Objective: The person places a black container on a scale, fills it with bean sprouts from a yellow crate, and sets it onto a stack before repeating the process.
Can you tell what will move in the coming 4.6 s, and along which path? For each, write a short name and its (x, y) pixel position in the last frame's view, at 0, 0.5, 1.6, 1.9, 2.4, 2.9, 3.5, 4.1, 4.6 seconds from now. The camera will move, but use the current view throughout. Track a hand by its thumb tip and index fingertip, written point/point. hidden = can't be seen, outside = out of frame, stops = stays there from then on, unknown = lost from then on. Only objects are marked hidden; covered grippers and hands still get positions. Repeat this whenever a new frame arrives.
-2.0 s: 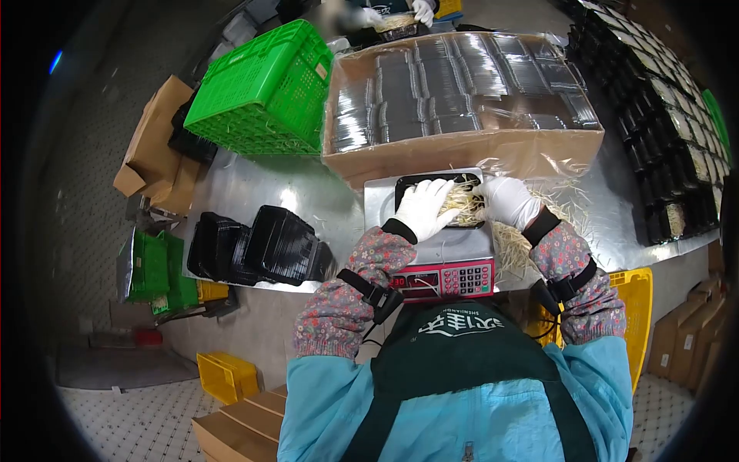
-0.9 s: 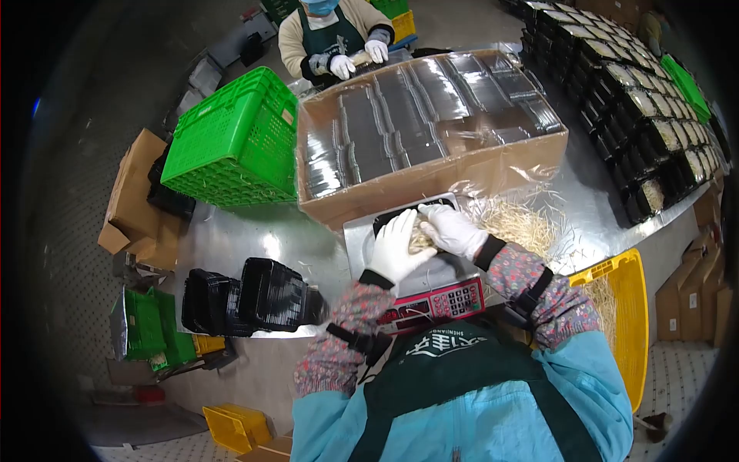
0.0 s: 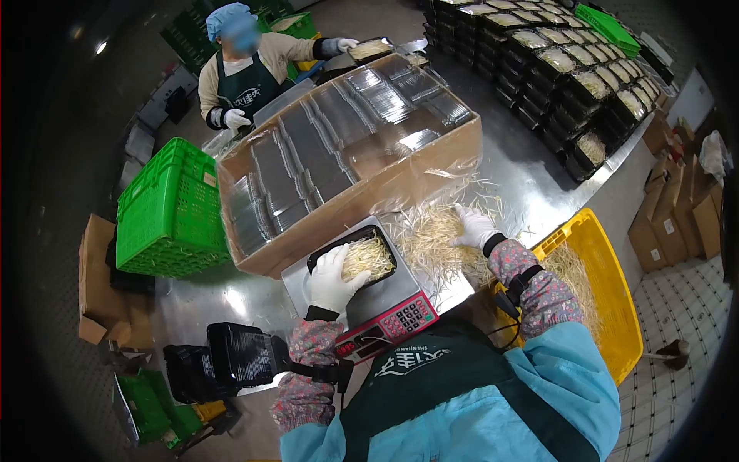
pinch of bean sprouts: hidden hidden hidden hidden (452, 218) (336, 244) (427, 188) (418, 195) hidden
left hand: (366, 275)/(345, 246) (357, 276)/(334, 252) (342, 275)/(332, 256) (337, 277)/(327, 255) (308, 284)/(292, 261) (302, 272)/(278, 249) (331, 276)/(320, 254) (318, 286)/(286, 257) (369, 291)/(335, 253)
right hand: (452, 238)/(457, 212) (450, 233)/(455, 223) (367, 259)/(367, 248) (416, 217)/(426, 219) (450, 216)/(453, 219) (353, 243)/(352, 235) (421, 208)/(421, 206) (416, 205)/(414, 203) (363, 235)/(367, 201)

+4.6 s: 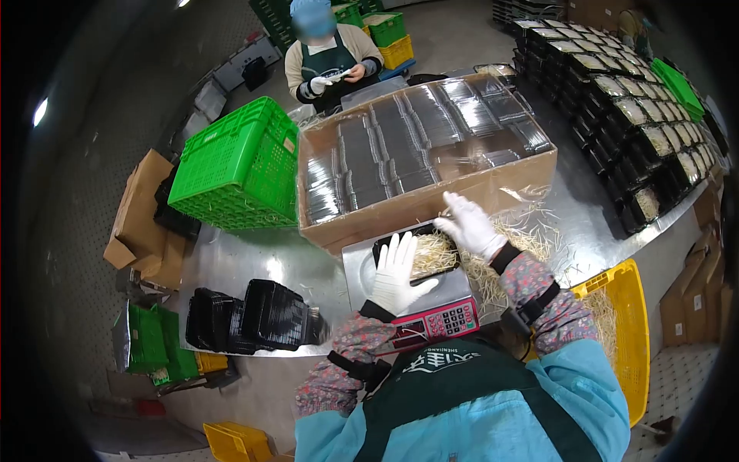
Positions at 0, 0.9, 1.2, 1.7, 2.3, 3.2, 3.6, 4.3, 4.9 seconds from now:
black plastic container: (416, 253) (416, 253) (416, 253) (416, 253) (416, 258) (428, 250) (538, 247) (656, 194) (656, 194)
clear plastic lid: hidden (466, 157) (462, 157) (438, 186) (414, 252) (429, 248) (543, 246) (659, 190) (658, 192)
left hand: (431, 282)/(411, 238) (422, 271)/(398, 232) (379, 277)/(361, 255) (362, 264)/(355, 245) (378, 249)/(376, 243) (399, 281)/(394, 279) (493, 245)/(488, 225) (392, 229)/(379, 222) (261, 310)/(256, 307)
right hand: (439, 229)/(448, 200) (454, 167)/(456, 151) (453, 159)/(453, 157) (469, 190)/(460, 171) (437, 226)/(440, 224) (467, 262)/(479, 256) (577, 243)/(571, 234) (663, 208)/(659, 211) (638, 227)/(635, 221)

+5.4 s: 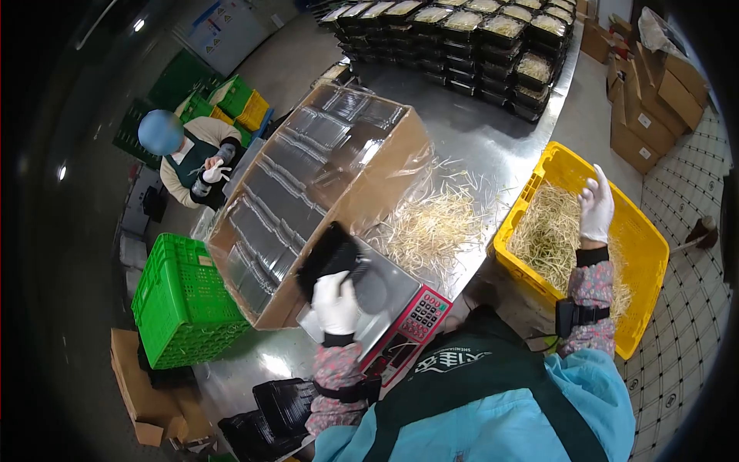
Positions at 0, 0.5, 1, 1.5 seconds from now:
black plastic container: (330, 263) (467, 192) (478, 193) (478, 193)
left hand: (343, 284)/(342, 277) (464, 219)/(470, 199) (571, 258)/(572, 236) (551, 255)/(544, 242)
right hand: (603, 179)/(597, 167) (659, 265)/(657, 255) (616, 261)/(621, 255) (561, 241)/(563, 225)

